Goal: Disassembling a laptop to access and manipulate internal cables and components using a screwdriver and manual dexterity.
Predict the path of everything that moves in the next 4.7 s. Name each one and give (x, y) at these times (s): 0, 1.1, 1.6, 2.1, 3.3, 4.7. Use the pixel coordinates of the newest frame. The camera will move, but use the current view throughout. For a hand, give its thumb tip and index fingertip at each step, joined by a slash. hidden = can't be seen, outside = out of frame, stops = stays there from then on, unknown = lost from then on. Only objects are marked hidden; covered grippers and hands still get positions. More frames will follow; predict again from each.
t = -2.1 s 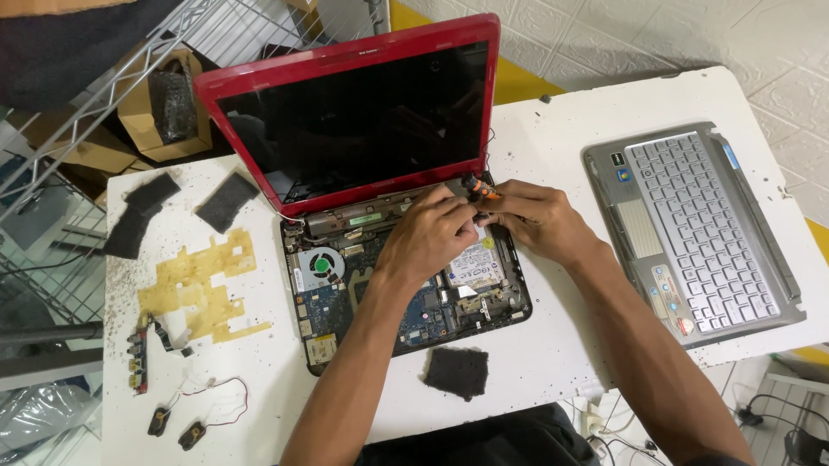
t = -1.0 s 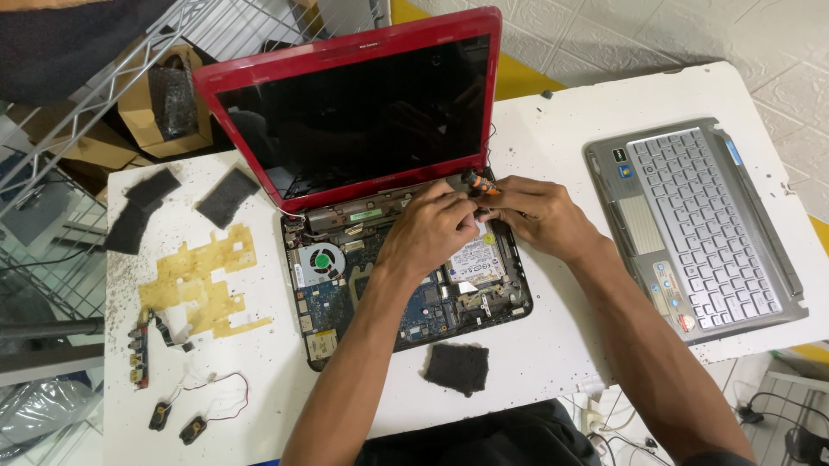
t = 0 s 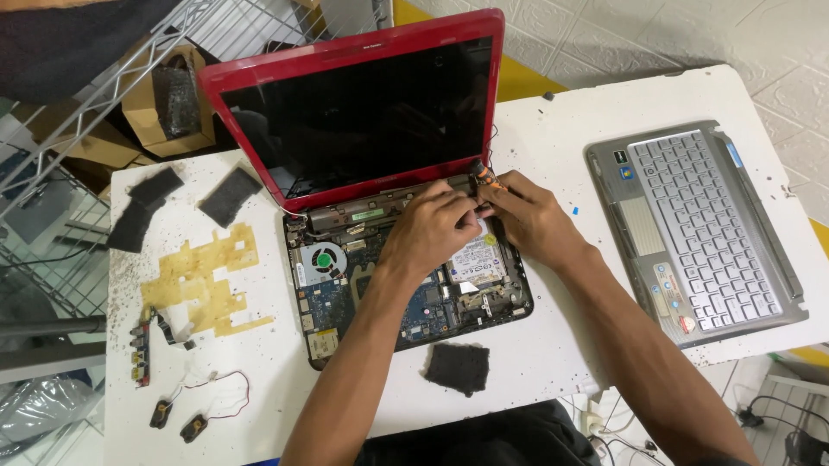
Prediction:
orange and black screwdriver: (491, 183) (509, 171) (525, 164) (514, 178) (535, 165) (558, 141)
small circuit board with port: hidden (479, 204) (493, 198) (490, 197) (464, 162) (465, 162)
left hand: (464, 209)/(469, 214) (464, 210)/(466, 215) (480, 216)/(478, 202) (488, 205)/(487, 185) (451, 175)/(453, 173) (454, 174)/(455, 170)
right hand: (489, 204)/(475, 193) (495, 201)/(491, 194) (504, 192)/(504, 183) (496, 202)/(502, 184) (523, 167)/(525, 172) (558, 149)/(540, 156)

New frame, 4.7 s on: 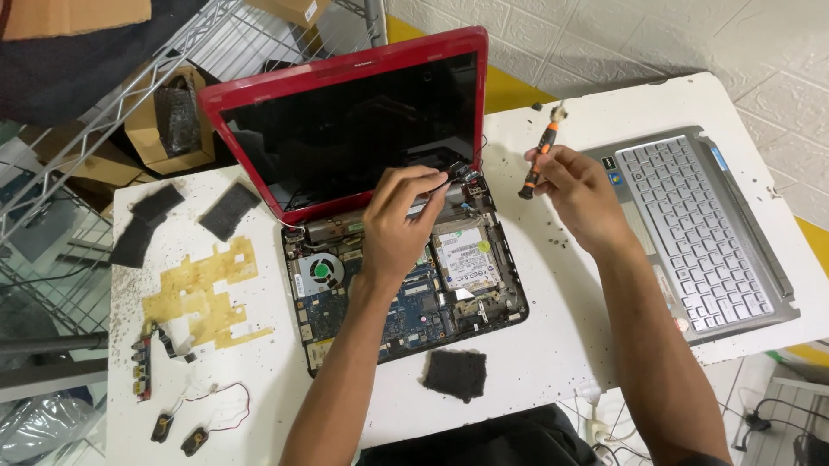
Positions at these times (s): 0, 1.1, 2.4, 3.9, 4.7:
orange and black screwdriver: (543, 150) (497, 157) stops
small circuit board with port: (455, 172) (452, 175) (421, 177) (419, 230) (414, 233)
black foam sponge: (455, 373) (455, 373) (462, 365) (469, 196) (448, 234)
left hand: (445, 185)/(445, 180) (449, 186)/(447, 181) (431, 178)/(442, 186) (399, 223)/(421, 206) (416, 234)/(433, 219)
right hand: (545, 158)/(529, 165) (585, 123)/(553, 141) (491, 363)/(477, 352) (475, 189)/(450, 197) (460, 228)/(442, 233)

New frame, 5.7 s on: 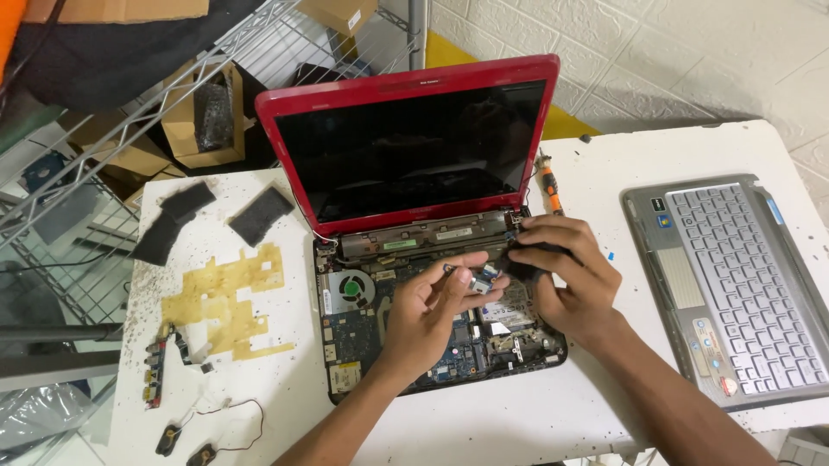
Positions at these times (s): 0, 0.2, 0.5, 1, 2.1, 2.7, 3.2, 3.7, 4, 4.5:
small circuit board with port: (481, 278) (465, 273) (470, 270) (459, 268) (458, 263) (450, 269) (454, 278) (457, 270) (459, 270) (462, 278)
black foam sponge: (528, 260) (502, 282) (513, 270) (498, 283) (499, 282) (492, 280) (504, 260) (493, 287) (495, 294) (508, 283)
left hand: (467, 277)/(485, 262) (467, 275)/(481, 253) (462, 271)/(478, 251) (463, 272)/(480, 255) (456, 262)/(474, 246) (445, 267)/(458, 241) (444, 268)/(457, 243) (448, 268)/(466, 249) (453, 268)/(467, 250) (455, 273)/(467, 255)
right hand: (532, 257)/(508, 264) (492, 283)/(476, 279) (505, 264)/(485, 271) (486, 290)/(484, 275) (487, 287)/(483, 272) (492, 286)/(475, 286) (500, 274)/(486, 274) (493, 287)/(479, 286) (493, 299)/(482, 296) (499, 290)/(486, 290)

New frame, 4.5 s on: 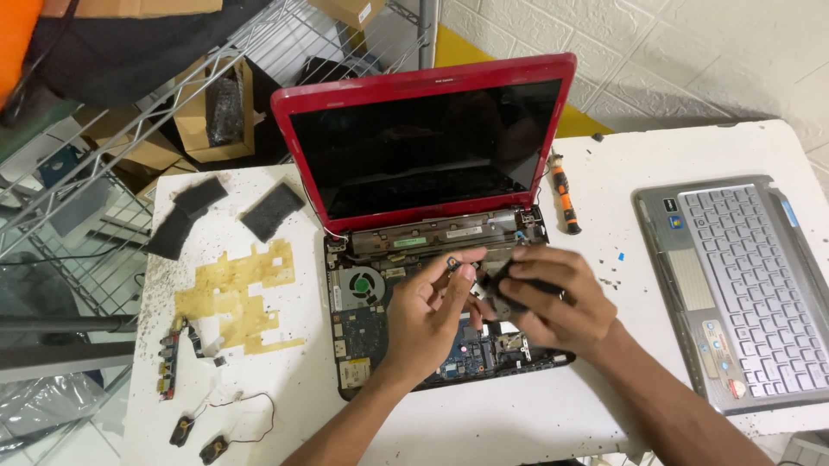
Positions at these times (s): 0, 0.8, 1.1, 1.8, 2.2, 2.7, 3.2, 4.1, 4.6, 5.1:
black foam sponge: (521, 285) (526, 262) (538, 257) (519, 267) (509, 292) (501, 284) (523, 285) (512, 283) (524, 265) (512, 283)
left hand: (469, 275)/(481, 256) (467, 278)/(484, 258) (465, 277)/(480, 255) (493, 301)/(484, 246) (495, 303)/(488, 250) (497, 302)/(497, 253) (490, 299)/(482, 278) (473, 295)/(473, 285) (469, 294)/(461, 300) (475, 300)/(468, 304)
right hand: (512, 292)/(499, 292) (509, 281)/(501, 277) (519, 267)/(510, 262) (511, 288)/(497, 282) (504, 299)/(488, 295) (500, 291)/(488, 278) (515, 293)/(506, 284) (507, 294)/(495, 281) (514, 281)/(504, 276) (504, 290)/(496, 283)

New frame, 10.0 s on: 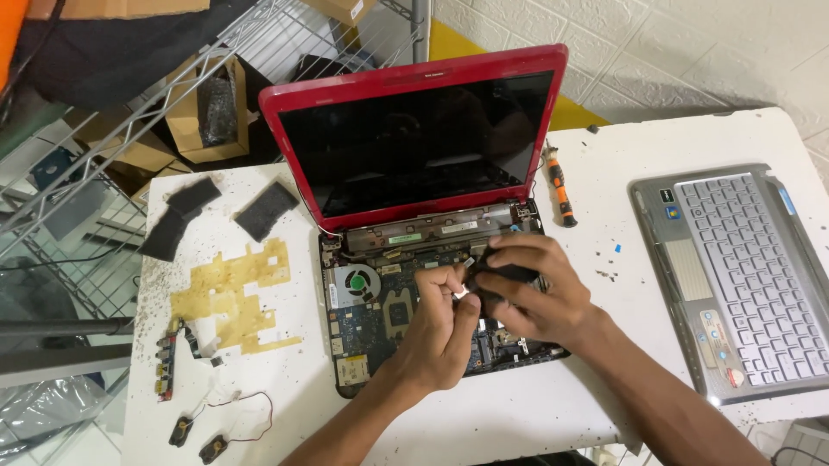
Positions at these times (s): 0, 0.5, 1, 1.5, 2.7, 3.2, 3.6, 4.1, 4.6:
black foam sponge: (503, 278) (523, 258) (502, 279) (525, 246) (522, 250) (506, 263) (520, 256) (505, 279) (502, 285)
left hand: (469, 296)/(458, 297) (466, 297)/(457, 297) (465, 296)/(454, 292) (469, 287)/(466, 253) (465, 278)/(454, 247) (462, 277)/(452, 247) (464, 277)/(452, 245) (465, 274)/(457, 246) (463, 273)/(459, 247)
right hand: (493, 286)/(482, 276) (505, 275)/(495, 267) (493, 283)/(485, 273) (515, 255)/(503, 251) (510, 265)/(495, 266) (494, 271)/(482, 272) (505, 275)/(492, 274) (493, 295)/(482, 291) (491, 300)/(480, 295)

